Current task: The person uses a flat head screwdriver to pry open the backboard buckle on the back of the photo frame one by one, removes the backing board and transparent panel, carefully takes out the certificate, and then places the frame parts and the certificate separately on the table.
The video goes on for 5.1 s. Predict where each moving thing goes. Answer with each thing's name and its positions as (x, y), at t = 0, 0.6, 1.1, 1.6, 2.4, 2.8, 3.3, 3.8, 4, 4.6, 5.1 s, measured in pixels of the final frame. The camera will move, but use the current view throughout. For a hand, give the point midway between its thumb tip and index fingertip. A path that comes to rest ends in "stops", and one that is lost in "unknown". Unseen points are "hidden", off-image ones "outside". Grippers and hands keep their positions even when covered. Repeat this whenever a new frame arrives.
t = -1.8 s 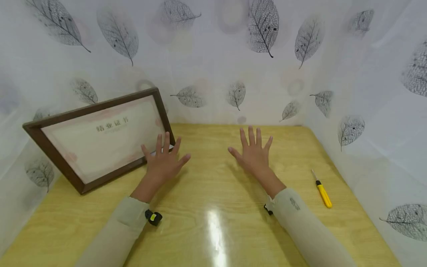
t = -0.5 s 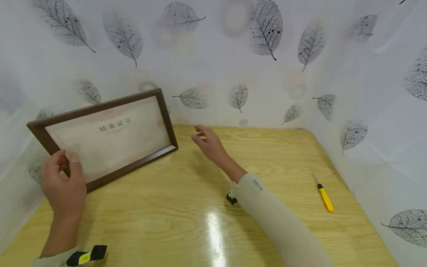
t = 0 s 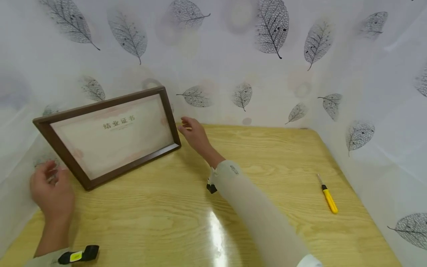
brown wooden photo frame: (113, 137) (112, 138) (112, 137) (120, 137) (144, 135) (157, 135) (175, 133) (189, 132) (197, 132) (212, 130) (220, 131)
left hand: (55, 163) (65, 161) (65, 161) (73, 159) (97, 153) (110, 150) (128, 147) (142, 142) (149, 140) (164, 136) (172, 135)
right hand: (179, 122) (172, 119) (171, 118) (178, 119) (198, 120) (209, 122) (224, 124) (238, 127) (244, 128) (258, 130) (267, 133)

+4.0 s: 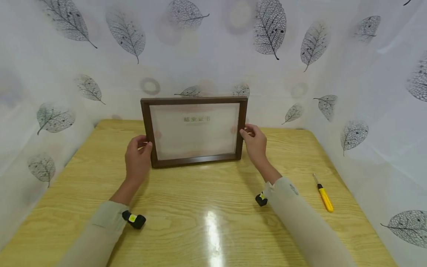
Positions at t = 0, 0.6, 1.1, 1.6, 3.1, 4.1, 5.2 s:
brown wooden photo frame: (195, 131) (210, 130) (218, 130) stops
left hand: (147, 139) (162, 135) (170, 134) (172, 135) (170, 96) (169, 96) (167, 100)
right hand: (242, 128) (256, 130) (264, 133) (265, 133) (273, 103) (276, 105) (275, 111)

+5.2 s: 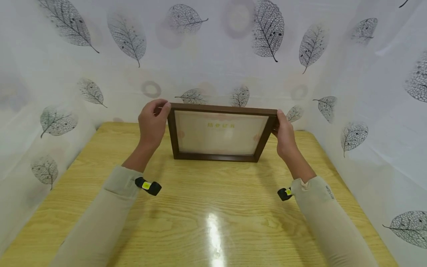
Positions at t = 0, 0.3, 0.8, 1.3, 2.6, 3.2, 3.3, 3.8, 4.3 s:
brown wooden photo frame: (220, 133) (220, 133) (220, 134) (220, 138) (221, 164) (222, 171) (222, 172) (220, 177) (220, 180)
left hand: (167, 102) (167, 103) (167, 106) (163, 115) (157, 167) (158, 183) (158, 185) (159, 193) (167, 191)
right hand: (274, 112) (274, 113) (275, 114) (278, 121) (282, 168) (281, 182) (280, 184) (272, 191) (266, 188)

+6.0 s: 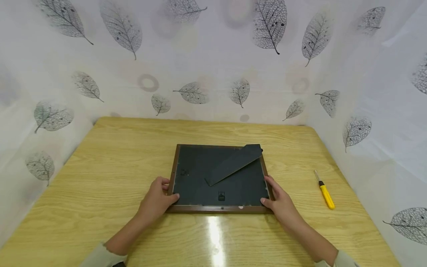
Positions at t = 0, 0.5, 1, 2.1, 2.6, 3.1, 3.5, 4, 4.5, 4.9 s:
left hand: (173, 189) (173, 188) (174, 176) (172, 164) (167, 173) (167, 173) (168, 162) (175, 147) (181, 136) (181, 138)
right hand: (263, 188) (263, 188) (260, 187) (261, 186) (271, 156) (268, 155) (270, 162) (270, 177) (263, 188) (258, 186)

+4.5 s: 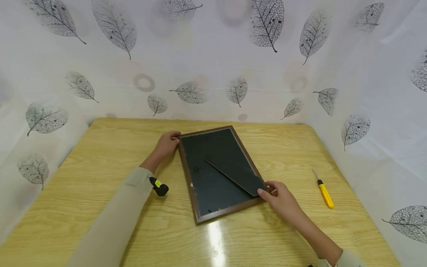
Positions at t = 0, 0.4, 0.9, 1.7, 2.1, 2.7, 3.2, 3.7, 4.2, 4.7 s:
left hand: (178, 136) (178, 139) (184, 167) (186, 161) (186, 163) (185, 168) stops
right hand: (261, 188) (256, 186) (254, 180) (252, 187) (253, 186) (253, 185) (281, 177) (322, 185) (323, 193) (323, 191)

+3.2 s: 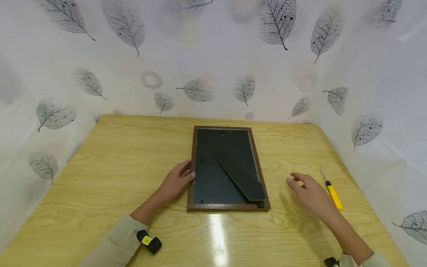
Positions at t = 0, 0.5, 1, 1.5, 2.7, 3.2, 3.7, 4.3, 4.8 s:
yellow-handled screwdriver: (332, 192) (332, 192) (331, 191) (329, 189) (268, 155) (243, 159) (239, 160) (233, 153) (222, 150)
right hand: (289, 178) (331, 186) (331, 195) (332, 193) (273, 160) (250, 162) (243, 163) (236, 157) (226, 154)

